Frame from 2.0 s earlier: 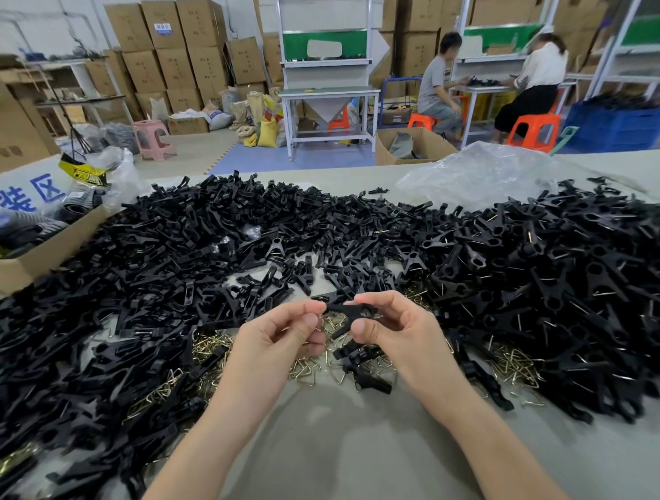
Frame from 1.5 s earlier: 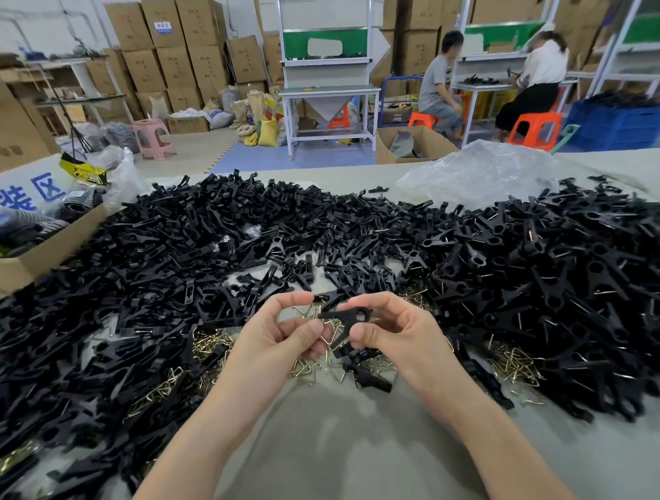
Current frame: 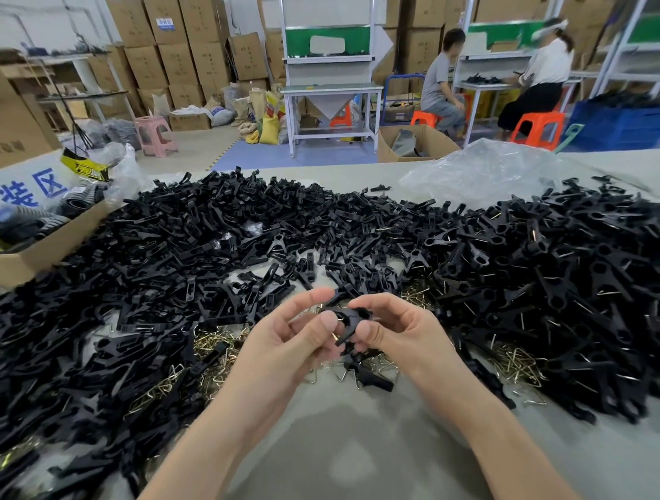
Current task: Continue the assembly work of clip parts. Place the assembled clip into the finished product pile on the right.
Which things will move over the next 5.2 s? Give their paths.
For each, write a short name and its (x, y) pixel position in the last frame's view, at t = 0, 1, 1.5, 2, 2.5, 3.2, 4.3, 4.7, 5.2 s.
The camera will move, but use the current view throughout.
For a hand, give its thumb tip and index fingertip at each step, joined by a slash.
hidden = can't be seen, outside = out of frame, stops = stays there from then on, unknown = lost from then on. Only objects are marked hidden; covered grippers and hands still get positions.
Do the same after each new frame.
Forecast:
black plastic clip: (348, 322) (333, 354) (334, 345) hidden hidden hidden hidden hidden hidden
black plastic clip half: hidden hidden hidden hidden (305, 333) (319, 317) (335, 299) (342, 305) (344, 305)
black plastic clip half: hidden hidden hidden (363, 340) (357, 349) (361, 314) (362, 310) (356, 313) (356, 312)
left hand: (334, 324)/(340, 298) (342, 322)/(339, 363) (330, 309)/(361, 356) (347, 336)/(346, 331) (313, 336)/(309, 320) (312, 305)/(330, 306) (326, 313)/(333, 304) (336, 318)/(339, 315) (333, 318)/(340, 315)
right hand: (352, 327)/(347, 306) (333, 342)/(309, 327) (331, 346)/(317, 325) (433, 270)/(413, 259) (345, 351)/(341, 335) (351, 324)/(348, 305) (359, 319)/(353, 294) (350, 326)/(345, 295) (353, 323)/(349, 290)

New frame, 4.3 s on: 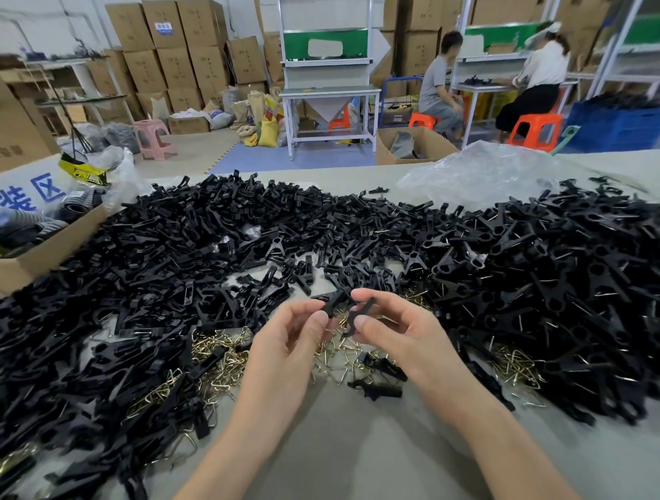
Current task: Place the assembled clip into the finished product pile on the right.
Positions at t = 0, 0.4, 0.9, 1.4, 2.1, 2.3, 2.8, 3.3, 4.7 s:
black plastic clip half: (333, 302) (340, 308) (342, 308) (342, 312) (376, 285) (379, 288) (370, 294) (364, 302) (340, 326)
black plastic clip half: (360, 313) (354, 316) (354, 315) (355, 315) (379, 288) (382, 291) (373, 297) (369, 307) (344, 336)
left hand: (324, 316)/(331, 308) (334, 321)/(337, 318) (331, 321)/(338, 318) (341, 328)/(343, 322) (344, 344)/(343, 328) (356, 376)/(349, 357) (345, 359)/(354, 358) (327, 333)/(332, 325) (324, 326)/(326, 338)
right hand: (357, 322)/(351, 297) (348, 329)/(342, 298) (351, 326)/(346, 293) (353, 323)/(348, 292) (365, 306)/(356, 294) (366, 305)/(362, 291) (359, 311)/(358, 298) (357, 318)/(358, 295) (342, 345)/(331, 318)

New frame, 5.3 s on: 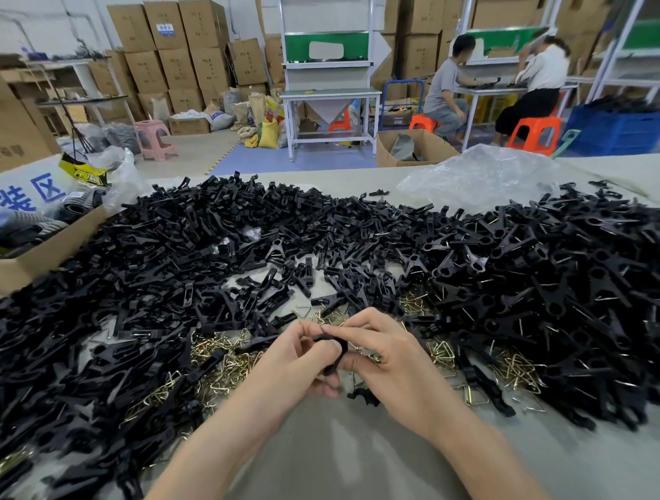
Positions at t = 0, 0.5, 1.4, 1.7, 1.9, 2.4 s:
black plastic clip half: (330, 345) (319, 349) (322, 351) (326, 351) (350, 318) hidden
black plastic clip half: (336, 357) (334, 363) (331, 377) (333, 371) (354, 320) hidden
left hand: (338, 350)/(328, 342) (351, 348)/(359, 334) (350, 346)/(358, 359) (351, 340)/(362, 347) (332, 327)/(360, 330) (309, 347)/(338, 341)
right hand: (338, 356)/(319, 323) (327, 359)/(312, 337) (326, 374)/(309, 332) (324, 362)/(315, 333) (339, 337)/(339, 323) (559, 225)/(516, 217)

